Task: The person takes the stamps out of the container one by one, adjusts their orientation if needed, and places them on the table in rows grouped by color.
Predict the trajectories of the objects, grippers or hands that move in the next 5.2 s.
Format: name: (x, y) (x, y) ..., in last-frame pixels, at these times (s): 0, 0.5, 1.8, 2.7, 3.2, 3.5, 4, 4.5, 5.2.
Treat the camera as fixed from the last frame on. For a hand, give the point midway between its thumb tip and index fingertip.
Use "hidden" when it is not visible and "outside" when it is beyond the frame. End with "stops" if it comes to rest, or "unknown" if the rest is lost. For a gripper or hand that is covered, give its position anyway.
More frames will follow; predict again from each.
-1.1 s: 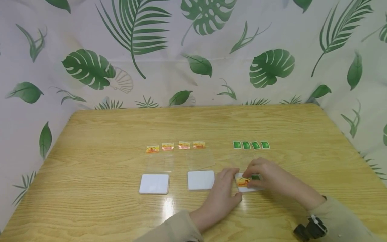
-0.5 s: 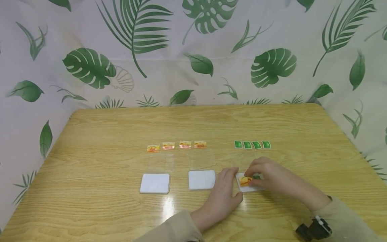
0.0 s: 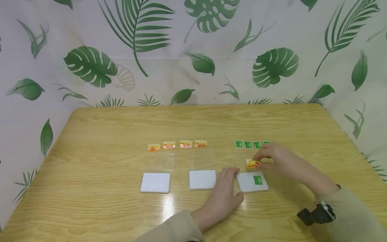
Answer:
yellow-orange stamp: (253, 163) (233, 145) (215, 144) stops
green stamp: (258, 180) (258, 180) (258, 180) (258, 180) (258, 180) (258, 180) (258, 179) (270, 156) (276, 144)
right hand: (255, 162) (237, 143) (220, 143) (232, 145) (254, 167) (257, 175) (258, 175) (269, 153) (274, 142)

